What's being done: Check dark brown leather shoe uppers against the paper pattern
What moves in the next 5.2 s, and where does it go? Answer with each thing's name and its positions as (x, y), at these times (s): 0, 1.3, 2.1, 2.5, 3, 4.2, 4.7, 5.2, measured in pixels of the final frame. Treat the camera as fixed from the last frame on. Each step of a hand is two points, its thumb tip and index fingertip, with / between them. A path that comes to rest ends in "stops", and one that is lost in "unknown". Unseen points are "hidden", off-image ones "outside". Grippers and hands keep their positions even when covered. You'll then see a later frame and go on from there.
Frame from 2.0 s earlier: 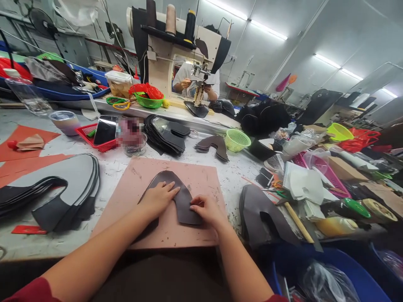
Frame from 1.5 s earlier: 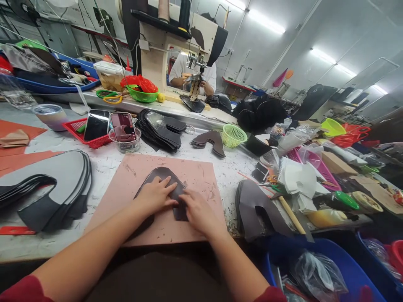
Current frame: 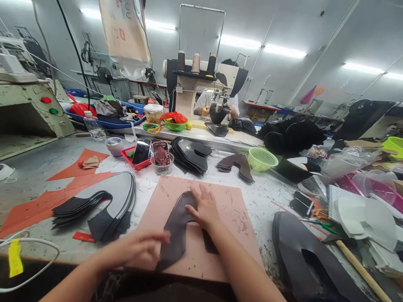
dark brown leather shoe upper: (186, 208) (239, 162) stops
dark brown leather shoe upper: (299, 237) (291, 231) (299, 242) (248, 246) (197, 220) (195, 210) (206, 210) (210, 212)
grey and black shoe pattern piece: (117, 186) (118, 186) (197, 206) (200, 208) (195, 195) hidden hidden hidden
left hand: (157, 240)/(170, 238) (113, 182)/(108, 181) (191, 242)/(195, 219) (201, 251)/(199, 212) (187, 216)/(182, 198) (183, 210)/(186, 206) (203, 211)/(207, 202) (212, 229)/(209, 200)
right hand: (186, 206)/(191, 188) (297, 227)/(294, 223) (317, 243)/(313, 235) (253, 257)/(243, 252) (213, 220)/(210, 200) (208, 214)/(201, 207) (222, 241)/(219, 236) (230, 252)/(228, 251)

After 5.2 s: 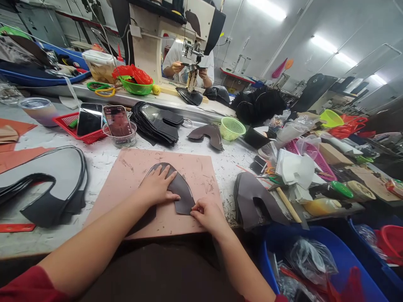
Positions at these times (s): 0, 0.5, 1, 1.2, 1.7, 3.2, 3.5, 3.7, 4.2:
dark brown leather shoe upper: (176, 184) (167, 177) (157, 180) (153, 182) (159, 185) (206, 132) stops
dark brown leather shoe upper: (253, 190) (253, 190) (253, 190) (253, 190) (253, 190) (253, 190) (250, 187) (248, 192) (197, 213)
grey and black shoe pattern piece: (63, 164) (63, 164) (63, 164) (63, 164) (63, 164) (63, 164) (85, 171) (149, 177) (167, 179)
left hand: (178, 198)/(176, 172) (172, 182)/(173, 176) (156, 204)/(156, 188) (156, 221)/(156, 198) (158, 252)/(157, 213) unknown
right hand: (194, 214)/(192, 214) (176, 180)/(167, 168) (156, 187)/(157, 171) (152, 184)/(153, 173) (135, 192)/(139, 174) (231, 147)/(230, 144) (256, 188)/(250, 188) (257, 189)/(253, 189) (202, 205)/(198, 202)

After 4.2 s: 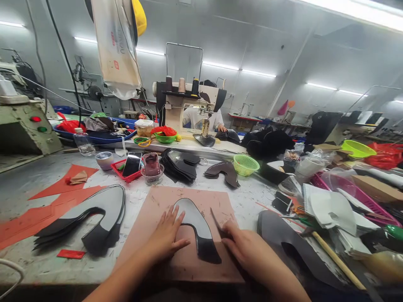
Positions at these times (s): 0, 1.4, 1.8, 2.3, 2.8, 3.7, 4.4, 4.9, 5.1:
dark brown leather shoe upper: (220, 228) (186, 214) (186, 213) (187, 213) (189, 214) (200, 213) (194, 208) (189, 210) (185, 217)
left hand: (190, 240)/(184, 213) (172, 218)/(176, 212) (172, 217)/(175, 212) (174, 218)/(177, 213) (175, 223)/(183, 217) (202, 234)/(200, 212) (189, 213)/(193, 206) (187, 215)/(191, 205) (181, 211)/(186, 202)
right hand: (226, 239)/(221, 236) (200, 220)/(194, 213) (200, 219)/(194, 213) (201, 219)/(195, 213) (201, 220)/(195, 214) (207, 228)/(204, 216) (185, 234)/(190, 213) (195, 204)/(190, 199) (190, 207)/(184, 197)

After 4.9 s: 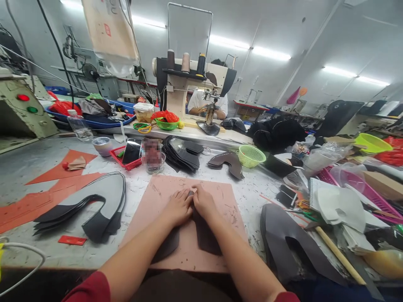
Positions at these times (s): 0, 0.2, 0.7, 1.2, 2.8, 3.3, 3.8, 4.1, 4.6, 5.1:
dark brown leather shoe upper: (191, 204) (187, 210) (180, 210) (184, 213) (230, 158) stops
dark brown leather shoe upper: (283, 227) (283, 227) (283, 227) (283, 227) (283, 227) (283, 227) (283, 227) (277, 225) (278, 228) (210, 218)
grey and black shoe pattern piece: (108, 187) (108, 187) (108, 187) (106, 192) (99, 182) (184, 209) (193, 204) (193, 202) (194, 211) (205, 248)
left hand: (188, 206)/(192, 196) (182, 202)/(187, 193) (175, 269)/(183, 248) (89, 192)/(87, 189) (85, 184)/(82, 168) (171, 227)/(173, 211) (189, 229)/(191, 213) (189, 231)/(190, 212) (189, 242)/(191, 220) (195, 237)/(200, 210)
right hand: (197, 196)/(192, 191) (191, 199)/(185, 188) (176, 216)/(180, 193) (196, 226)/(192, 209) unknown

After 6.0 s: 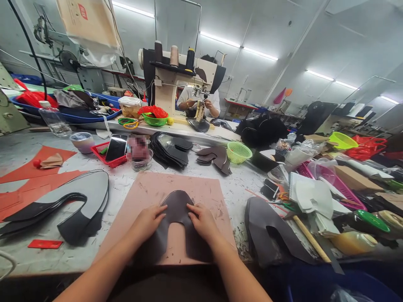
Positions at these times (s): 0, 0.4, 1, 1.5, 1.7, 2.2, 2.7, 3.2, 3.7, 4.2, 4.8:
dark brown leather shoe upper: (177, 210) (177, 210) (182, 211) (191, 210) (191, 209) (191, 211) (176, 208) (171, 211) (172, 209) (181, 209) (211, 149)
left hand: (164, 213)/(168, 206) (164, 213)/(168, 206) (176, 210)/(179, 205) (189, 212)/(190, 199) (193, 224)/(190, 198) (193, 230)/(190, 198) (172, 209)/(177, 202) (168, 241)/(167, 217) (173, 230)/(168, 218) (181, 235)/(175, 209) (80, 183)/(79, 182)
right hand: (191, 214)/(184, 205) (190, 213)/(184, 204) (191, 213)/(186, 205) (203, 237)/(203, 236) (204, 240)/(203, 238) (214, 264)/(220, 239) (174, 207)/(172, 194) (168, 216)/(170, 197) (174, 212)/(172, 196) (184, 215)/(190, 199) (223, 155)/(221, 151)

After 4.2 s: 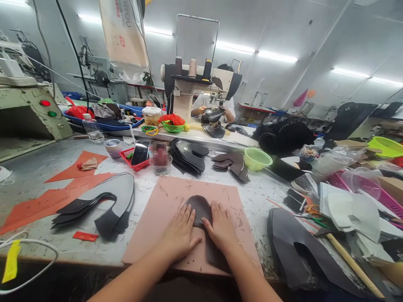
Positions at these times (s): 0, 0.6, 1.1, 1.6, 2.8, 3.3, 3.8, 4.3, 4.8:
dark brown leather shoe upper: (201, 212) (230, 154) (234, 158) stops
dark brown leather shoe upper: (292, 232) (292, 232) (284, 225) (287, 232) (199, 217) (196, 208) (198, 208) stops
grey and black shoe pattern piece: (118, 187) (119, 187) (123, 186) (128, 186) (196, 193) hidden hidden hidden hidden
left hand: (201, 238)/(194, 212) (113, 182)/(112, 181) unknown
right hand: (203, 218)/(209, 203) (242, 160)/(240, 156) (289, 219)/(286, 220) (302, 229)/(296, 233) (211, 220)/(210, 203) (207, 214)/(202, 206) (206, 215)/(204, 205) (207, 217)/(205, 206) (210, 214)/(205, 206)

